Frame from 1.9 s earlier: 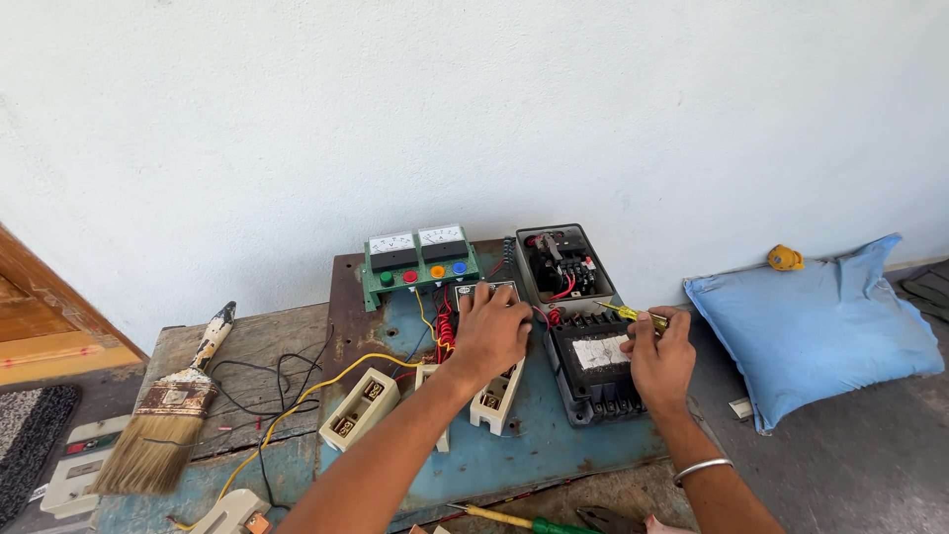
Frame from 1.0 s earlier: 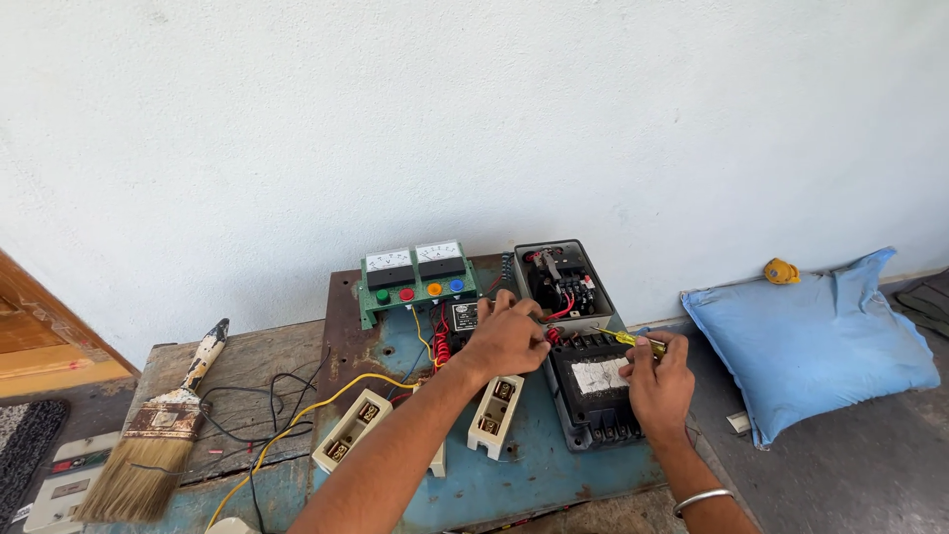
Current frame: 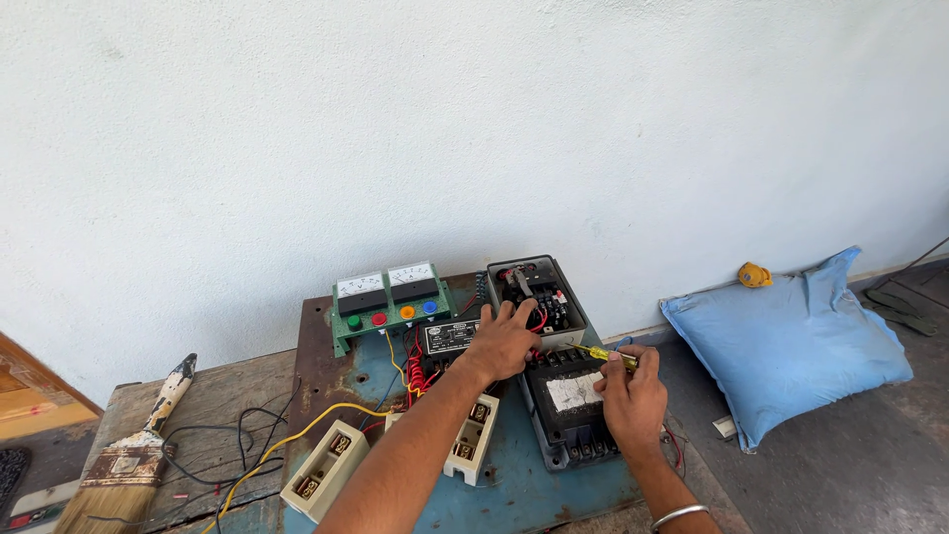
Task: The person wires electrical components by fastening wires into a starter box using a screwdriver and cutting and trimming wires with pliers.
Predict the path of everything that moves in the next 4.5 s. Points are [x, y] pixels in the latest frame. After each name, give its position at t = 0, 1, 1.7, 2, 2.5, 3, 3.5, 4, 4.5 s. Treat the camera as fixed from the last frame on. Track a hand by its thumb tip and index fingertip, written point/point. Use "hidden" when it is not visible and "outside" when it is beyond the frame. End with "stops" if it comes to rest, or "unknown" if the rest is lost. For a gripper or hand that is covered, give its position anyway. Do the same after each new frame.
yellow tester screwdriver: [599, 353] [604, 354] [604, 358] [588, 334] [547, 321] [547, 317] [547, 320] [539, 324] [547, 315]
left hand: [522, 361]/[534, 352] [537, 360]/[536, 357] [515, 366]/[525, 364] [517, 365]/[523, 363] [517, 364]/[522, 362] [515, 365]/[520, 365] [524, 362]/[527, 358] [504, 376]/[522, 355] [519, 364]/[526, 353]
right hand: [613, 353]/[621, 354] [616, 354]/[624, 355] [613, 359]/[621, 357] [598, 335]/[601, 331] [556, 302]/[557, 310] [554, 304]/[556, 303] [551, 305]/[552, 309] [543, 311]/[546, 312] [547, 300]/[548, 309]

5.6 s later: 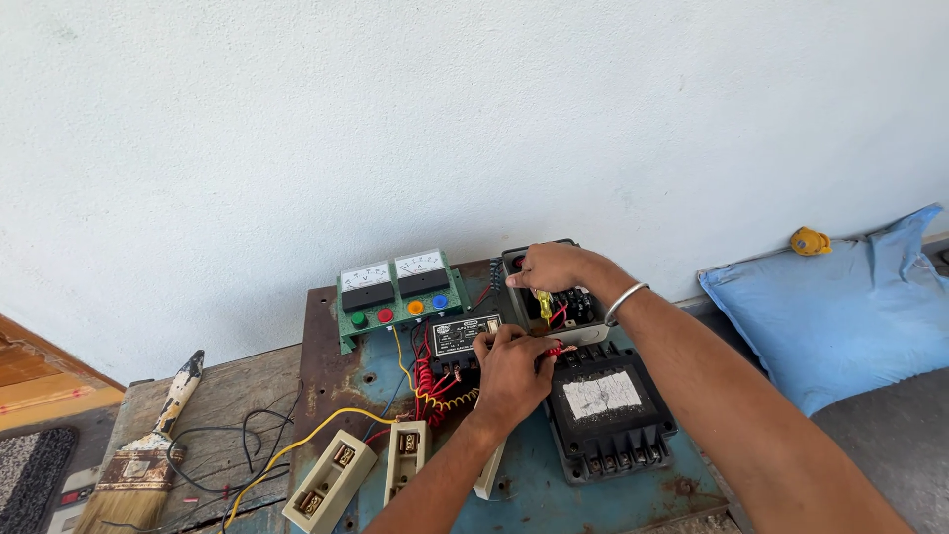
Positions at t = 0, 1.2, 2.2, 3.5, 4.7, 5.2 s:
yellow tester screwdriver: [544, 303] outside outside stops
pink-handled pliers: hidden hidden outside [662, 338] [702, 434] [681, 362]
short red wires: [559, 350] [580, 350] [580, 352] [574, 350] [582, 356] hidden
left hand: [548, 361]/[556, 345] [578, 368]/[577, 355] [569, 357]/[571, 352] [563, 362]/[571, 345] [570, 357]/[574, 353] [574, 353]/[569, 351]
right hand: [507, 284]/[551, 292] outside/[641, 527] outside [668, 340]/[668, 326] [676, 442]/[657, 427] [675, 357]/[687, 345]

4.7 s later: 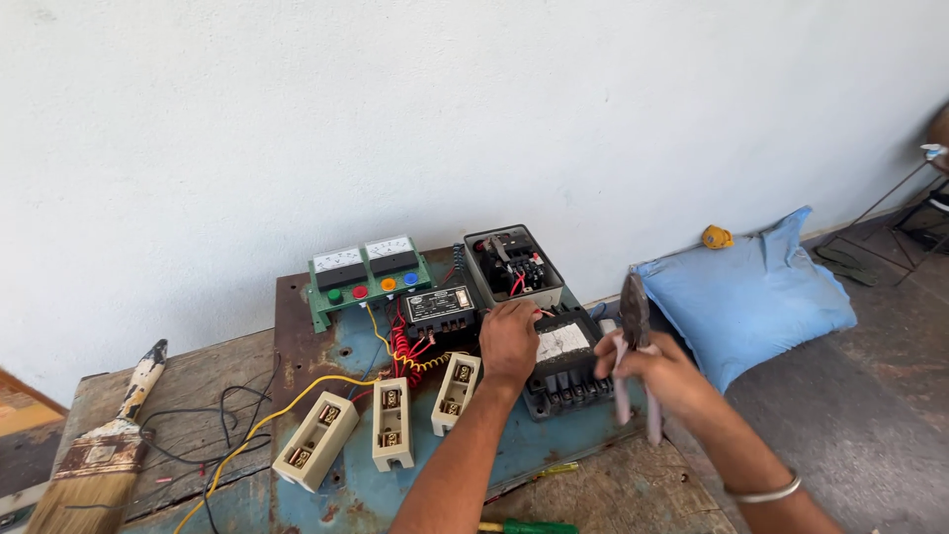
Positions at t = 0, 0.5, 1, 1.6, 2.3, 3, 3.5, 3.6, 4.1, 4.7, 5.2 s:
pink-handled pliers: [636, 353] [617, 311] [611, 315] [615, 357] [609, 380] [626, 324] [616, 323] [617, 322] [611, 344] [604, 432] [636, 427]
right hand: [617, 361]/[602, 354] [613, 308]/[622, 298] [609, 323]/[614, 305] [595, 368]/[605, 377] [597, 362]/[584, 369] [635, 336]/[632, 310] [628, 341]/[623, 305] [628, 335]/[623, 305] [600, 359]/[632, 364] [612, 419]/[579, 414] [631, 442]/[619, 409]

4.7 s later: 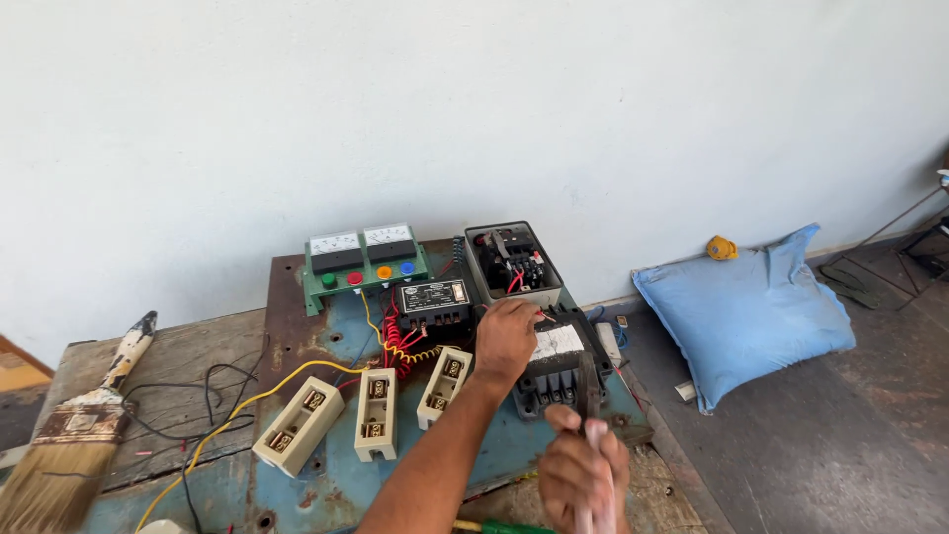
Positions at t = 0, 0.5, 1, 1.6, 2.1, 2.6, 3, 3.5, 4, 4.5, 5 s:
pink-handled pliers: [595, 438] [628, 435] [599, 513] [587, 511] [590, 512] [590, 512] [590, 512] [593, 521] [617, 440] [606, 329] [592, 293]
short red wires: [541, 314] [542, 315] [546, 323] [524, 324] [507, 309] [512, 309] [515, 313] [527, 329] [526, 325] [513, 323] [509, 311]
left hand: [529, 316]/[535, 309] [528, 324]/[541, 305] [536, 326]/[541, 319] [469, 306]/[488, 278] [400, 343]/[407, 337] [455, 342]/[460, 338] [514, 318]/[518, 297] [513, 308]/[517, 315] [521, 313]/[524, 316] [501, 294]/[501, 310] [496, 298]/[500, 307]
right hand: [604, 425]/[571, 417] [622, 449]/[613, 415] outside/[589, 482] outside/[582, 491] [505, 316]/[511, 309] [507, 291]/[513, 288] [515, 310]/[510, 297] outside/[609, 491] [620, 487]/[626, 462] [634, 350]/[630, 315] [610, 313]/[619, 297]

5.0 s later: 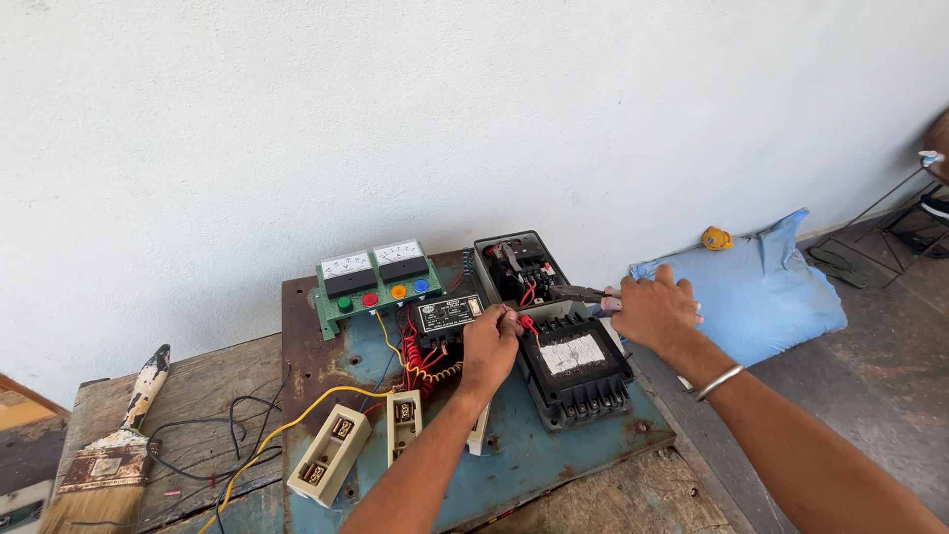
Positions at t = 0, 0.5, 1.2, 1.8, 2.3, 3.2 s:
pink-handled pliers: [608, 300] [563, 283] [526, 284] [526, 295] [525, 287] [550, 297]
left hand: [512, 311]/[516, 320] [500, 313]/[505, 319] [516, 332]/[516, 331] [517, 331]/[515, 335] [518, 334]/[506, 320] [507, 334]/[505, 316]
right hand: [625, 318]/[633, 300] [558, 299]/[549, 296] [534, 304]/[526, 309] [552, 313]/[547, 311] [544, 303]/[534, 304] [548, 324]/[542, 320]

